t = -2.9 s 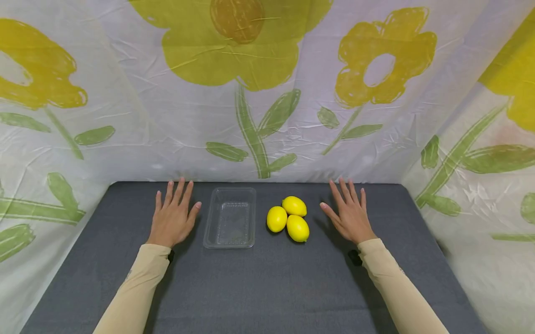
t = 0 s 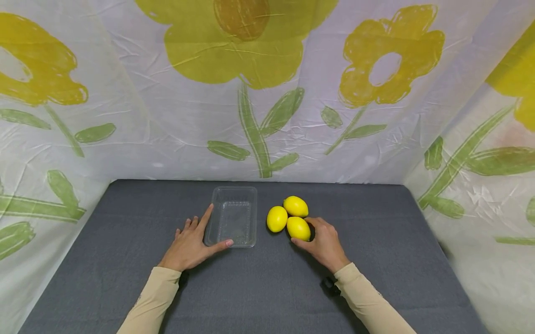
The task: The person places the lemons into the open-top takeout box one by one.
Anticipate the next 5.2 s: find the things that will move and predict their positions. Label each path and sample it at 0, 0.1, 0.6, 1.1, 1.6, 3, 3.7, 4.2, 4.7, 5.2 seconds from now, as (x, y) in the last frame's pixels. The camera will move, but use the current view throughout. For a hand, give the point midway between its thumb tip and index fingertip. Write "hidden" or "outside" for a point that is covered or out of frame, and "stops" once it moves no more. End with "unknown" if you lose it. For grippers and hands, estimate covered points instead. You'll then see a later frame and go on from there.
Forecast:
yellow lemon: (298, 228) (298, 228) (300, 223) (282, 211) (253, 205) (231, 204) stops
right hand: (293, 229) (293, 230) (294, 224) (277, 214) (249, 207) (227, 203) (226, 205) (227, 204) (227, 202) (232, 200)

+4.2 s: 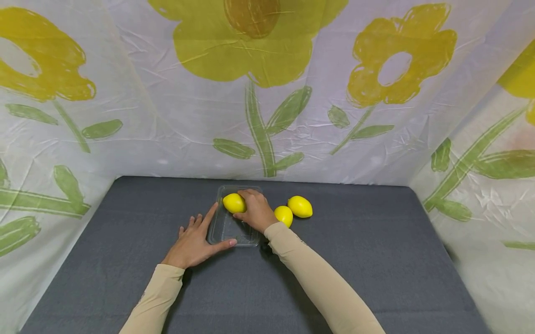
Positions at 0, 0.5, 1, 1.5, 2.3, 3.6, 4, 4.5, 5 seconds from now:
yellow lemon: (300, 207) (300, 207) (300, 207) (300, 207) (300, 207) (299, 206) (301, 206) (297, 199) (266, 208)
right hand: (231, 202) (232, 201) (237, 198) (254, 194) (290, 194) (296, 207) (298, 206) (293, 200) (262, 209)

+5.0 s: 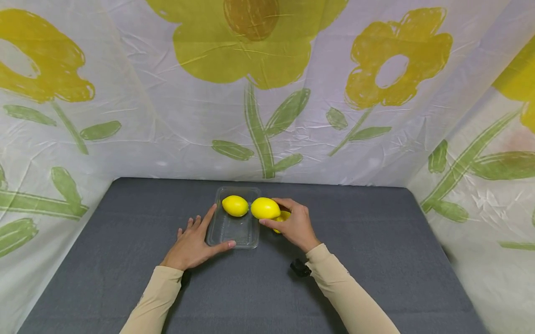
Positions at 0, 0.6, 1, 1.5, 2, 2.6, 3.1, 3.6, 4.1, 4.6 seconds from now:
yellow lemon: (265, 209) (242, 217) (240, 217) (237, 218) (234, 220) stops
right hand: (261, 210) (237, 217) (236, 217) (233, 218) (229, 220) (229, 221) (230, 217) (245, 211) (269, 212) (281, 219)

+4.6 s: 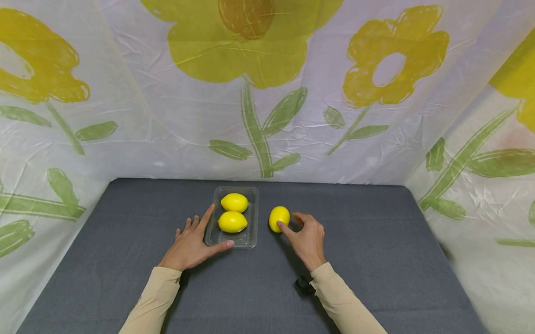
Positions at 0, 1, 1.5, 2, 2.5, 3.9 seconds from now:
yellow lemon: (279, 219) (276, 217) (277, 217) (279, 216) (279, 208) (244, 212)
right hand: (279, 219) (270, 220) (273, 218) (275, 216) (274, 209) (241, 211)

